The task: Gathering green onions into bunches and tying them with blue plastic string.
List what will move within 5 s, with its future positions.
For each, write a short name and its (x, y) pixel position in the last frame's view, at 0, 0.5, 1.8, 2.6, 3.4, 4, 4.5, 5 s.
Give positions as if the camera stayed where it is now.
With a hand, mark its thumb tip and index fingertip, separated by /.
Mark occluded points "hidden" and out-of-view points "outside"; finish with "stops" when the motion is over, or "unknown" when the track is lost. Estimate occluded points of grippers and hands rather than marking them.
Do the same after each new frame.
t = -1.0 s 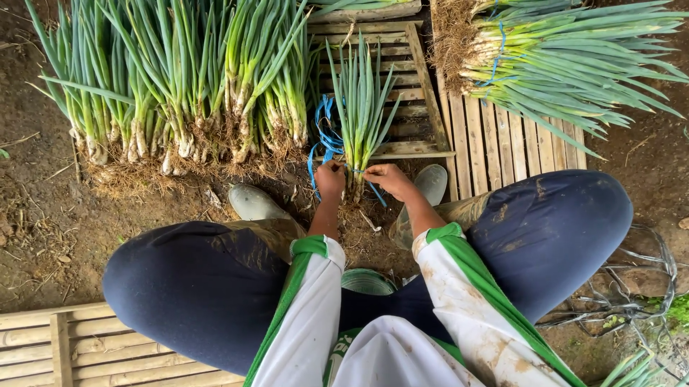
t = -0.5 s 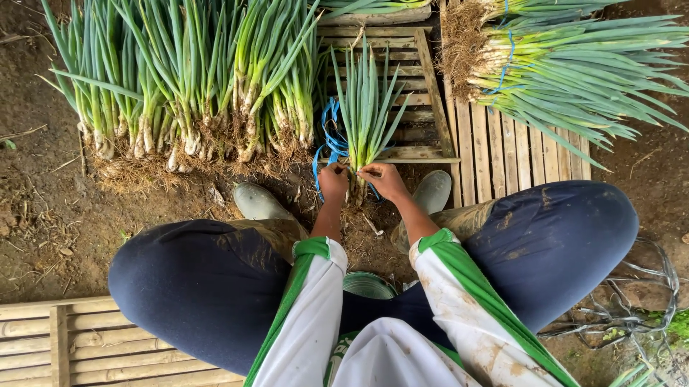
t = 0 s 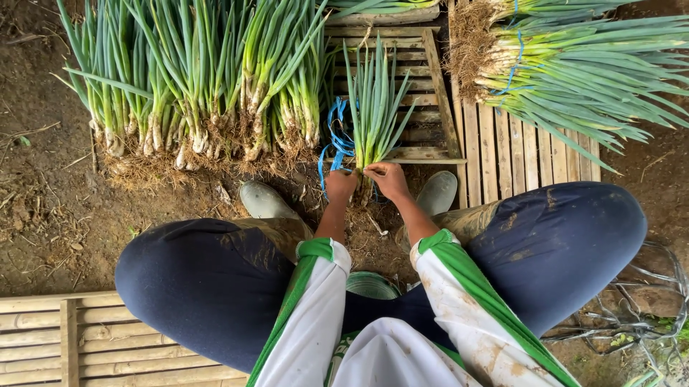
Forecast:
left hand: (357, 172)/(356, 179) (349, 161)/(350, 163) (360, 168)/(360, 168) stops
right hand: (365, 168)/(365, 166) (365, 168)/(365, 165) (365, 168)/(370, 166) (365, 171)/(360, 164) (367, 172)/(366, 170) (366, 177)/(370, 174) (371, 175)/(373, 177) (372, 177)/(375, 180)

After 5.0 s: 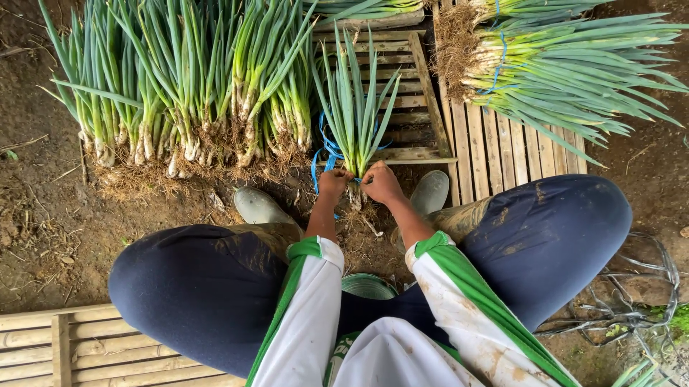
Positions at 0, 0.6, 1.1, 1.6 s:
right hand: (362, 180)/(365, 183) (364, 187)/(367, 189) (369, 185)/(374, 191) (377, 183)/(383, 190)

